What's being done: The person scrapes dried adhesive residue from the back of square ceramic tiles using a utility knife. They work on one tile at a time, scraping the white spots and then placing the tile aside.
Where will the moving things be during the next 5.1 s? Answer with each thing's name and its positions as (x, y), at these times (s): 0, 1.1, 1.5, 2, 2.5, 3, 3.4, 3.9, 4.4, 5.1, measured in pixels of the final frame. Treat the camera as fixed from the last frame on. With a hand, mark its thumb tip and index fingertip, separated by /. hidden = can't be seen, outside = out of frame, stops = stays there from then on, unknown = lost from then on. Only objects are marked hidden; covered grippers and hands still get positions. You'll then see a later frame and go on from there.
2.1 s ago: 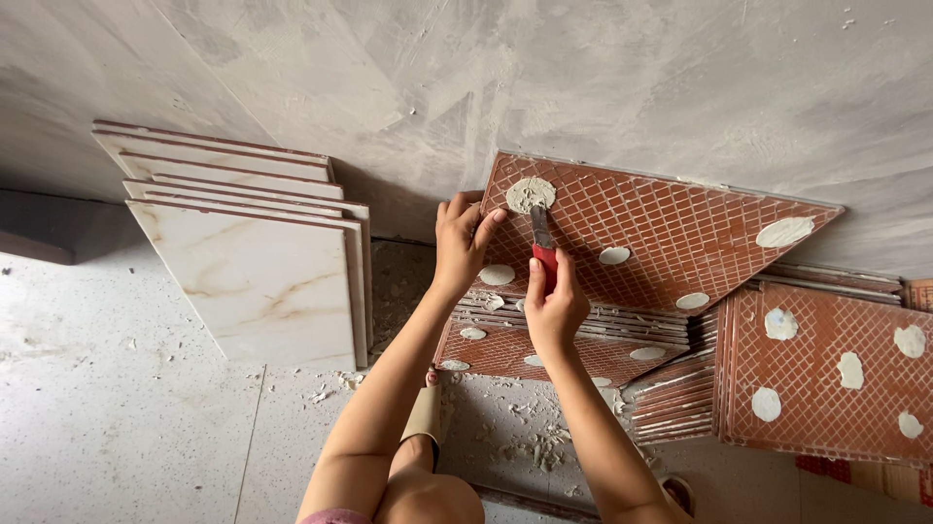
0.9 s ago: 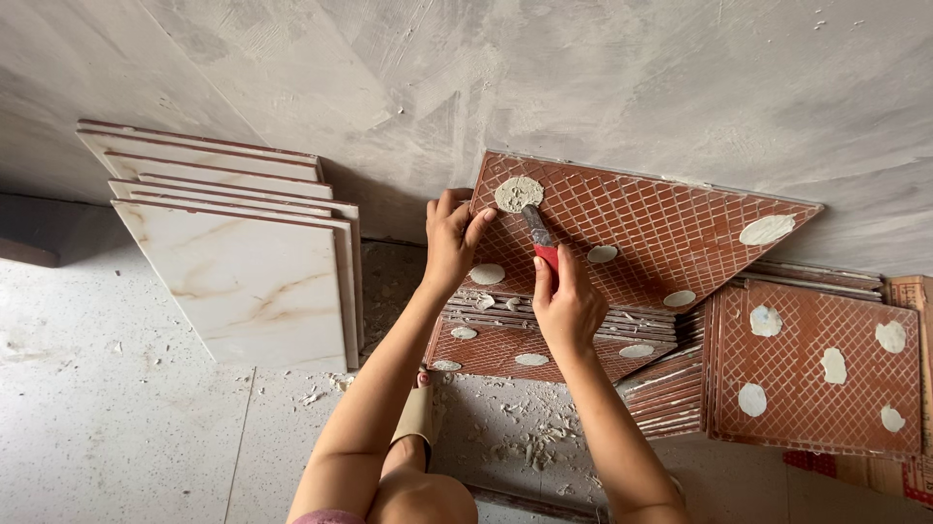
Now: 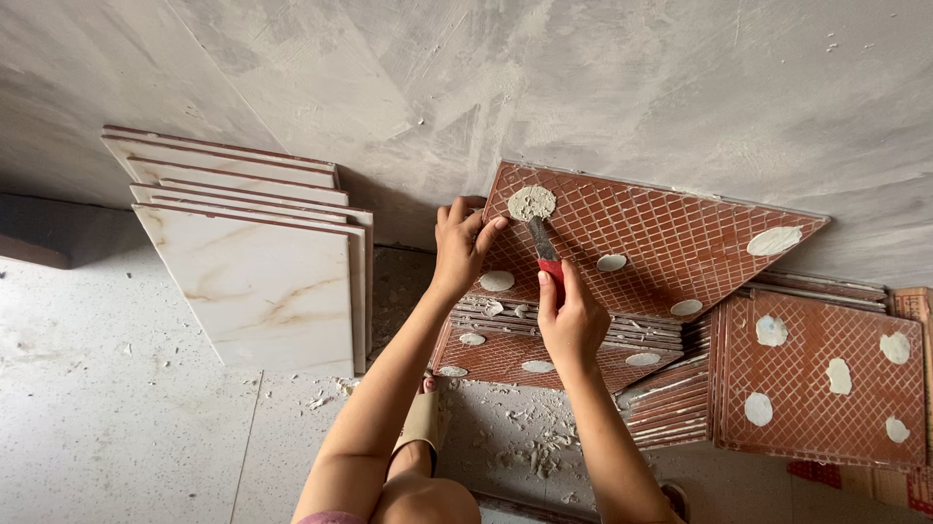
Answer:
red-handled utility knife: (548, 261) (545, 244) (539, 266) (542, 255) (549, 238) (579, 279) (735, 299) (769, 305) (689, 332) (692, 324)
brown-backed ceramic tile with five adhesive spots: (621, 249) (624, 248) (622, 250) (621, 252) (622, 250) (624, 251) (621, 253) (618, 281) (564, 328) (561, 322)
left hand: (504, 222)/(501, 218) (505, 223)/(501, 220) (507, 225)/(504, 220) (506, 224)/(503, 220) (504, 225)/(502, 220) (506, 225)/(502, 221) (509, 223)/(509, 231) (496, 247)/(502, 263) (470, 294)/(448, 315) (466, 288)/(447, 318)
right hand: (546, 274)/(560, 263) (537, 256)/(548, 246) (534, 275)/(544, 266) (535, 263)/(548, 254) (544, 243)/(556, 235) (558, 282)/(570, 291) (720, 294)/(742, 292) (747, 302)/(747, 300) (671, 335)/(670, 356) (675, 324)/(678, 338)

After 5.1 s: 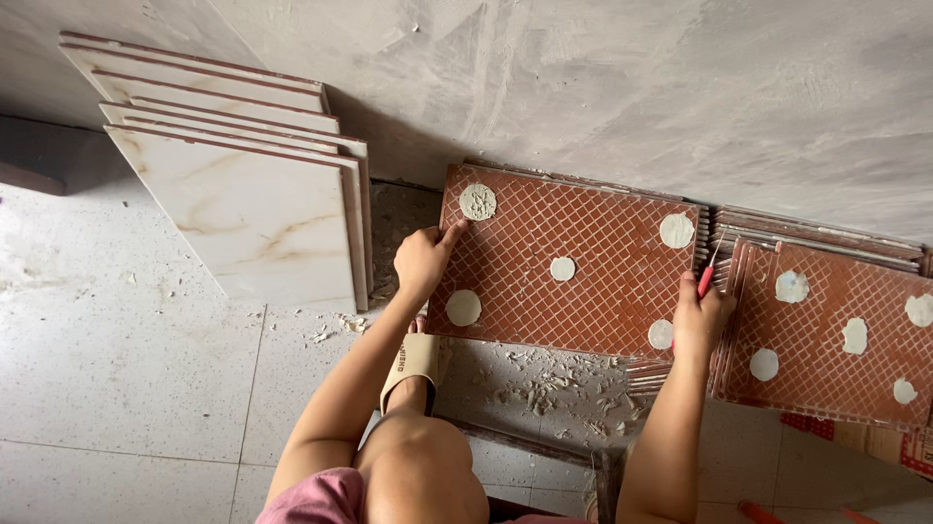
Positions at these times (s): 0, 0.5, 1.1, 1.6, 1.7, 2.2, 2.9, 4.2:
red-handled utility knife: (707, 272) (566, 247) (503, 241) (503, 232) (497, 239) (520, 220) (510, 223) (491, 211)
brown-backed ceramic tile with five adhesive spots: (566, 265) (565, 257) (554, 258) stops
left hand: (465, 225)/(444, 257) (461, 217)/(449, 246) (456, 216)/(449, 246) (455, 215)/(448, 240) (455, 214)/(449, 240) (455, 216)/(451, 241) (453, 217)/(449, 240) (451, 216)/(445, 236)
right hand: (689, 271)/(690, 287) (553, 261)/(577, 265) (497, 248)/(526, 244) (498, 245)/(522, 234) (497, 252)/(514, 245) (520, 232)/(534, 253) (505, 234)/(515, 244) (487, 230)/(499, 246)

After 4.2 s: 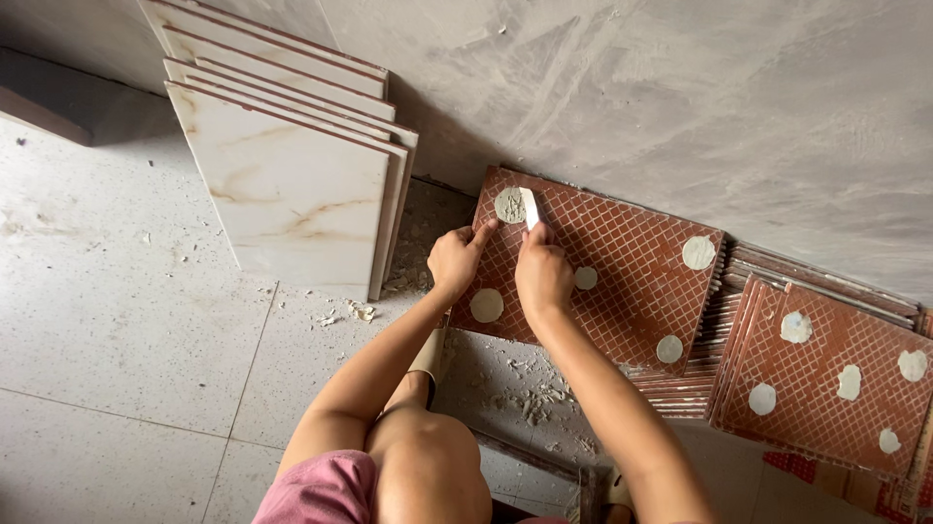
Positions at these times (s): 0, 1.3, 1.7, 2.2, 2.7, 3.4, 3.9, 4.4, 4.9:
red-handled utility knife: (535, 226) (522, 232) (522, 239) (519, 238) (527, 249) (542, 255) (530, 257) (528, 251) (529, 249)
right hand: (529, 243)/(538, 260) (518, 245)/(531, 260) (519, 246)/(532, 261) (514, 247)/(527, 261) (527, 259)/(536, 270) (539, 270)/(560, 240) (524, 273)/(548, 246) (523, 261)/(548, 240) (530, 253)/(541, 235)

